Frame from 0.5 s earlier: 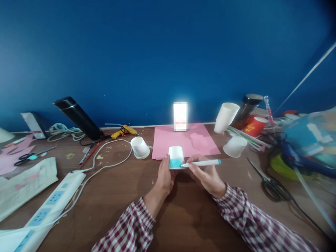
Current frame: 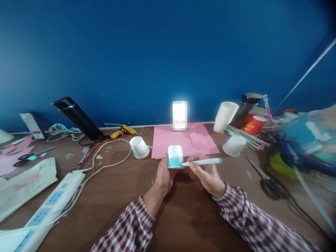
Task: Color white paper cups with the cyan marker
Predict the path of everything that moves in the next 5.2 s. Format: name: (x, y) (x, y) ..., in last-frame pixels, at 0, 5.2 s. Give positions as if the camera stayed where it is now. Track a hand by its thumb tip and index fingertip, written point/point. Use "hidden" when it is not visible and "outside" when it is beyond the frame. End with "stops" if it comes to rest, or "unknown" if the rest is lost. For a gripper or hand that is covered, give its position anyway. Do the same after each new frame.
left hand: (167, 152)/(178, 154) (173, 155)/(178, 154)

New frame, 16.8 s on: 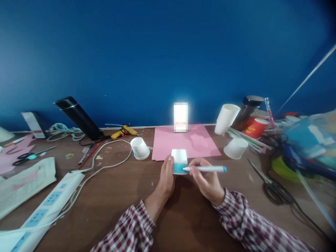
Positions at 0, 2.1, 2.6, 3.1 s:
white marker with cyan end: (205, 169) (205, 167) (208, 168) (201, 180)
right hand: (191, 165)/(191, 169) (190, 164)/(192, 168) (194, 163)/(195, 164) (189, 172)/(185, 169)

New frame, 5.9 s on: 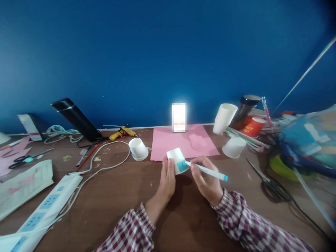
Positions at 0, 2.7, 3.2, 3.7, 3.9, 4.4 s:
right hand: (192, 165)/(192, 165) (191, 169)/(190, 168) (192, 169)/(192, 170) stops

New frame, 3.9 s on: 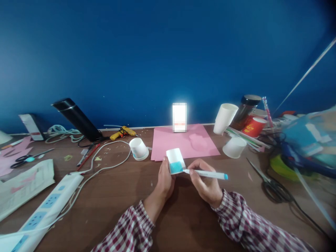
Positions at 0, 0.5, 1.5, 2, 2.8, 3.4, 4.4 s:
white marker with cyan end: (206, 174) (206, 173) (206, 168) stops
left hand: (167, 155)/(175, 159) (168, 157)/(174, 161) (168, 153)/(178, 153) unknown
right hand: (190, 170)/(190, 173) (191, 170)/(190, 171) (194, 162)/(192, 158) (194, 161)/(192, 155) (192, 164)/(192, 162) stops

